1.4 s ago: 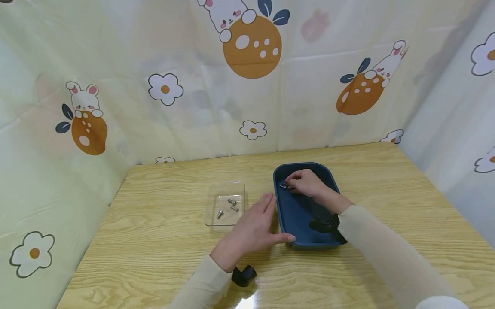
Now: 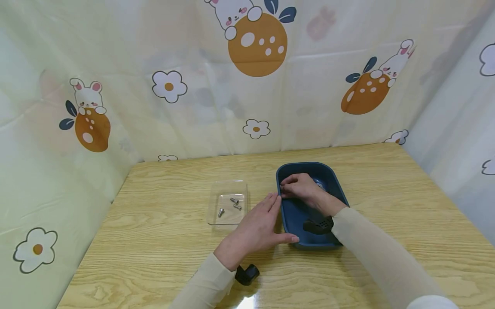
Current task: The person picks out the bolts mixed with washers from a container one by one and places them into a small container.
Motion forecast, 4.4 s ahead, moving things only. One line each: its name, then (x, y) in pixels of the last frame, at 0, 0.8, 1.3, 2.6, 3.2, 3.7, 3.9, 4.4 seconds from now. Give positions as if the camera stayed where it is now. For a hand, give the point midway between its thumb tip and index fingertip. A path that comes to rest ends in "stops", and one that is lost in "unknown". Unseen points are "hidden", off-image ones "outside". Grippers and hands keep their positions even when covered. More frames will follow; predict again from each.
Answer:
short silver bolt: hidden (290, 184) (287, 180) (254, 189) (240, 196) (233, 199) stops
left hand: (295, 214) (294, 212) (282, 207) (242, 202) (233, 204) stops
right hand: (288, 184) (296, 179) (293, 174) (259, 183) (245, 189) (240, 193) stops

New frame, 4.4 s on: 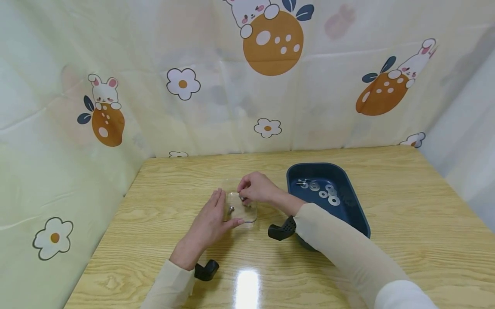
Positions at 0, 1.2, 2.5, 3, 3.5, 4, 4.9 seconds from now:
right hand: (247, 193) (266, 182) (306, 171) (309, 175) (310, 178) (308, 177) (304, 183)

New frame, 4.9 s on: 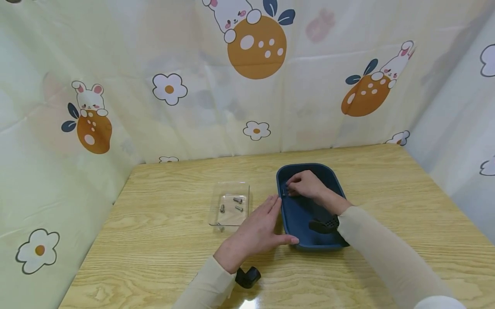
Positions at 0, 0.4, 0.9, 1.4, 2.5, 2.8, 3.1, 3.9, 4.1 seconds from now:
short silver bolt: (288, 191) (286, 192) (283, 193) (287, 192) (277, 186) (273, 185) (269, 186) (246, 194) (240, 198)
right hand: (293, 184) (290, 187) (288, 188) (291, 184) (281, 178) (278, 177) (274, 178) (252, 186) (246, 190)

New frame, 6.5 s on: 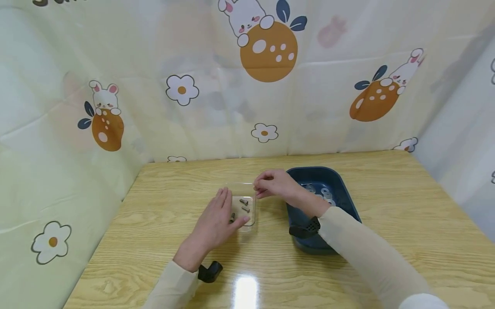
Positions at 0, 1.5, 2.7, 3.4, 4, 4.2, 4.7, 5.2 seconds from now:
short silver bolt: (295, 185) (295, 185) (291, 189) (289, 191) (290, 188) (291, 185) (289, 180) (277, 182)
right hand: (262, 183) (305, 173) (299, 181) (294, 187) (295, 182) (296, 179) (293, 173) (282, 175)

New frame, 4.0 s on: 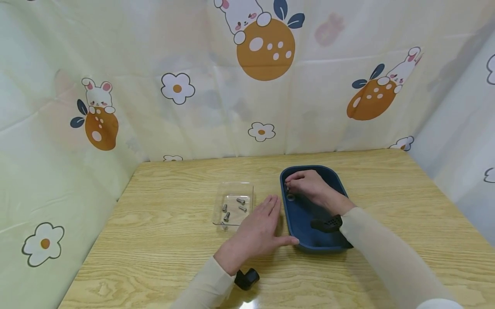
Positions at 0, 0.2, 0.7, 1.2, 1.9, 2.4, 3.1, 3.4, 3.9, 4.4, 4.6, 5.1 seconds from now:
short silver bolt: (288, 187) (288, 184) (286, 179) (274, 182) (255, 189) (245, 196) (239, 203) (238, 206) (239, 207) (243, 199) stops
left hand: (296, 216) (290, 213) (276, 207) (258, 205) (243, 206) (239, 206) (238, 206) (237, 206) (238, 206) (239, 206) (239, 205) (249, 202)
right hand: (292, 182) (294, 178) (291, 172) (280, 175) (261, 183) (252, 190) (244, 195) (242, 198) (241, 198) (247, 192) (250, 189) (263, 180)

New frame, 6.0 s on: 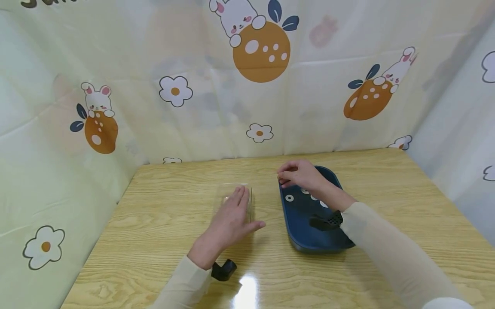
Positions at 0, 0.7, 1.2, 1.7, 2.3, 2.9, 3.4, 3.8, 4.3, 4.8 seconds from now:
thin silver bolt: (300, 183) (300, 183) (300, 183) (300, 183) (291, 184) (288, 187) (285, 190) stops
left hand: (264, 203) (272, 206) (283, 211) (297, 218) (297, 216) unknown
right hand: (285, 173) (299, 169) (309, 171) (313, 175) (302, 177) (295, 180) (290, 183) stops

